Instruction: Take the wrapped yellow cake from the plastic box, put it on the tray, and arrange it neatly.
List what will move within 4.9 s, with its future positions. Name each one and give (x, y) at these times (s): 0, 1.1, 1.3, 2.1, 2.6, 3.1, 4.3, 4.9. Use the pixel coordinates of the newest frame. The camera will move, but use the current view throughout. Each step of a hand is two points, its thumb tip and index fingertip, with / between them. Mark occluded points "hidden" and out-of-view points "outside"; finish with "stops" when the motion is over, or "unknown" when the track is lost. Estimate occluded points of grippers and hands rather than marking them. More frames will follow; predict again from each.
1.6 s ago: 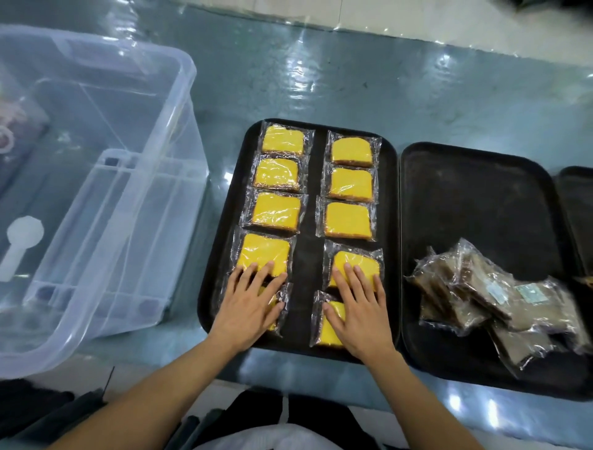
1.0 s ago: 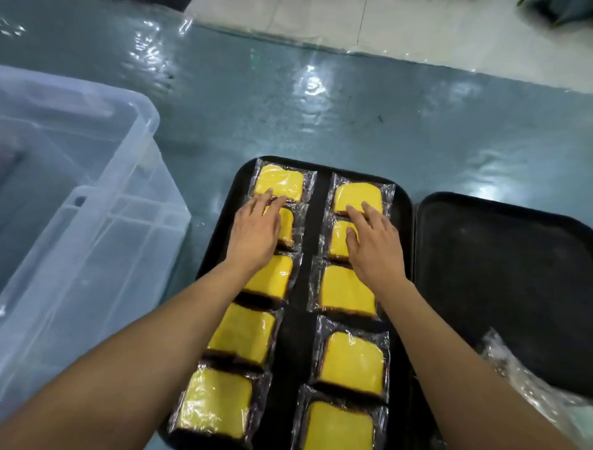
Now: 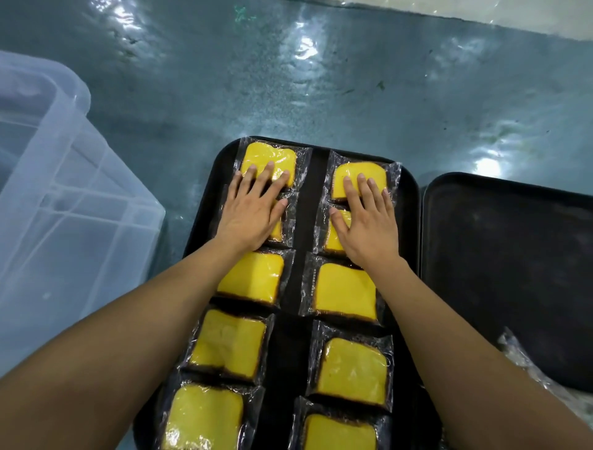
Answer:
wrapped yellow cake: (264, 218) (244, 213) (247, 214) stops
wrapped yellow cake: (251, 276) (249, 273) (249, 274) (242, 272) (227, 278) (225, 282) (233, 270) (236, 275)
wrapped yellow cake: (229, 343) (229, 343) (229, 343) (229, 343) (217, 342) (210, 337) (215, 340) (215, 340)
wrapped yellow cake: (349, 232) (371, 235) (369, 233) (371, 241) (371, 241) (371, 241) (372, 237) (364, 233)
wrapped yellow cake: (346, 291) (354, 289) (357, 290) (358, 289) (361, 297) (362, 303) (361, 290) (361, 293)
wrapped yellow cake: (353, 371) (353, 371) (353, 371) (349, 364) (357, 366) (366, 367) stops
left hand: (283, 199)/(284, 170) (277, 244)/(273, 214) (271, 213)/(270, 185) (262, 315)/(260, 279) (242, 329)/(240, 289) (227, 393)/(230, 347) (260, 269)/(251, 233) (280, 200)/(285, 174)
right hand: (335, 207)/(351, 178) (328, 251)/(345, 220) (341, 217)/(353, 188) (319, 311)/(334, 278) (324, 342)/(339, 302) (320, 403)/(339, 360) (351, 266)/(370, 235) (352, 207)/(362, 179)

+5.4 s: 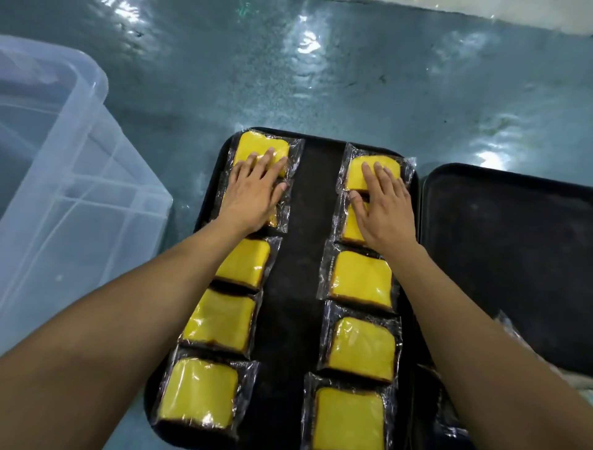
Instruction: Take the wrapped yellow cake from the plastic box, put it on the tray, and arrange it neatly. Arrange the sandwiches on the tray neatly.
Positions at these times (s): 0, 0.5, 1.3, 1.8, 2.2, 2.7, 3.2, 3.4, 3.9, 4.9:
wrapped pale sandwich: (538, 396) (538, 396) (538, 396) (538, 396) (546, 393) (556, 388) (518, 338) (546, 314) (555, 298) (581, 211)
left hand: (281, 183)/(282, 158) (241, 287)/(233, 260) (235, 370)/(235, 329) (236, 376)/(237, 331) (376, 427)/(390, 388) outside/(566, 404) (526, 407)/(527, 359) (555, 384)/(549, 339) outside/(578, 335) (570, 248)/(566, 218)
right hand: (355, 191)/(368, 165) (346, 304)/(360, 278) (328, 387)/(347, 347) (325, 396)/(342, 352) outside/(525, 419) outside (572, 341)/(568, 314) outside outside/(577, 288) outside

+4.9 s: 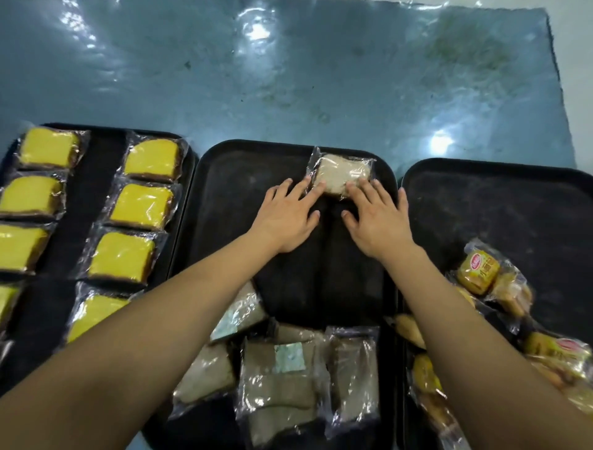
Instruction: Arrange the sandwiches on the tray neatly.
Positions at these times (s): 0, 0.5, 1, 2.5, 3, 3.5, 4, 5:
wrapped pale sandwich: (236, 313) (235, 305) (257, 262) (254, 168) stops
wrapped pale sandwich: (204, 373) (204, 373) (204, 373) (204, 373) (205, 364) (203, 339) (229, 291) (350, 234)
left hand: (317, 211)/(320, 182) (196, 339)/(206, 305) (189, 305)/(192, 274) (228, 201)/(232, 174) (166, 372)/(179, 339) (141, 367)/(148, 326) (210, 332)/(211, 298) (315, 270)/(326, 237)
right hand: (346, 209)/(352, 182) (239, 343)/(228, 300) (257, 255)/(264, 240) (252, 210)/(258, 175) (228, 322)/(216, 298) (205, 328)/(239, 310) (234, 318)/(244, 279) (341, 271)/(352, 234)

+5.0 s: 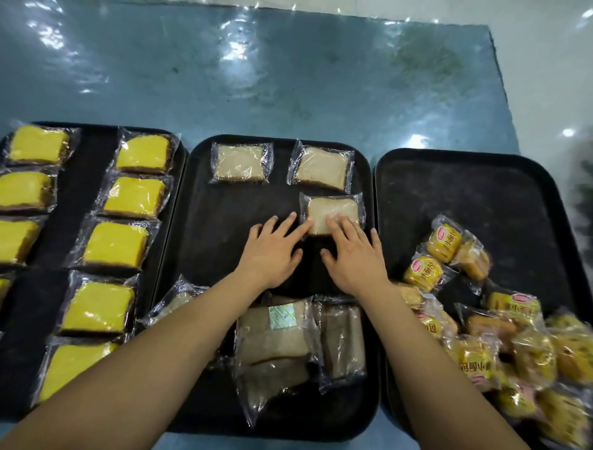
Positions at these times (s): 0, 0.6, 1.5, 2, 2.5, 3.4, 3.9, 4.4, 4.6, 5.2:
wrapped pale sandwich: (332, 214) (318, 214) (324, 215) stops
wrapped pale sandwich: (181, 308) (181, 308) (166, 339) (157, 342) (140, 352) (230, 209) (230, 202) stops
wrapped pale sandwich: hidden hidden hidden hidden hidden (199, 330) (199, 330) (205, 324) (196, 324) (223, 251)
left hand: (301, 248)/(310, 217) (302, 257)/(310, 228) (164, 361)/(171, 325) (178, 388)/(167, 337) (139, 382)/(124, 334) (219, 250)/(215, 219) (215, 265)/(213, 233) (181, 313)/(185, 284) (188, 394)/(197, 360) (206, 293)/(206, 264)
right hand: (324, 247)/(333, 213) (315, 204)/(312, 183) (221, 302)/(217, 284) (195, 342)/(193, 307) (153, 351)/(148, 326) (235, 247)/(243, 214) (245, 246)/(248, 216) (241, 252)/(238, 238) (223, 294)/(213, 283) (225, 282)/(239, 257)

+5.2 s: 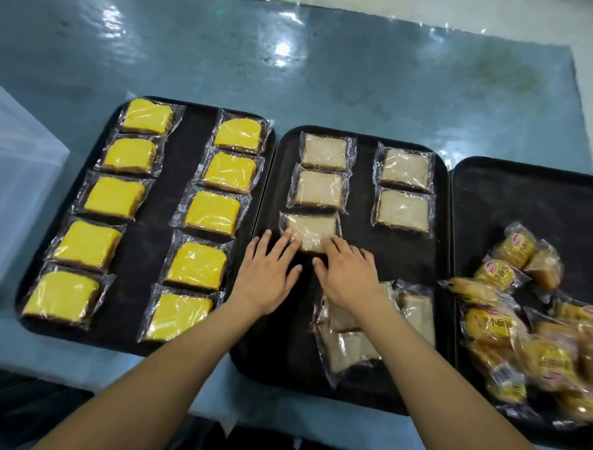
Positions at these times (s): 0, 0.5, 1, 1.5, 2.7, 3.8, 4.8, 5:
wrapped pale sandwich: (357, 308) (357, 308) (352, 316) (348, 326) (291, 298) stops
wrapped pale sandwich: (419, 315) (419, 315) (419, 315) (419, 315) (420, 331) (407, 263) (398, 264) (398, 264)
wrapped pale sandwich: (350, 348) (350, 348) (350, 348) (350, 348) (350, 348) (350, 348) (361, 338) (361, 338)
left hand: (297, 266)/(294, 241) (321, 297)/(332, 270) (321, 374)/(339, 331) (333, 384)/(344, 342) (354, 370)/(365, 329) (374, 286)/(375, 264) (328, 417)/(342, 379) (339, 403)/(346, 359)
right hand: (316, 257)/(325, 238) (412, 298)/(412, 278) (381, 339)/(381, 315) (383, 321)/(397, 303) (418, 348)/(424, 339) (407, 301)/(402, 275) (396, 362)/(397, 328) (387, 371)/(392, 340)

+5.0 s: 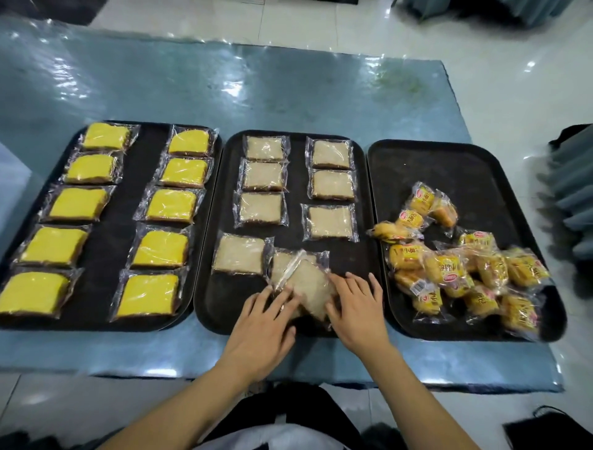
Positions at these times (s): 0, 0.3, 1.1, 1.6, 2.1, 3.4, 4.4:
wrapped pale sandwich: (310, 286) (321, 277) (345, 255) stops
wrapped pale sandwich: (300, 313) (300, 310) (300, 301) (344, 303) (355, 301) stops
wrapped pale sandwich: (285, 264) (285, 264) (285, 264) (294, 272) (282, 303) (275, 305) (257, 312)
left hand: (292, 328)/(296, 296) (311, 303)/(313, 284) (252, 290)/(255, 263) (281, 300)/(292, 273) (272, 335)/(282, 308) (248, 352)/(260, 326) (268, 207)/(273, 190)
right hand: (330, 299)/(332, 278) (317, 322)/(322, 295) (321, 290)/(317, 265) (346, 326)/(335, 297) (302, 311)/(306, 288) (288, 340)/(288, 319) (325, 212)/(327, 196)

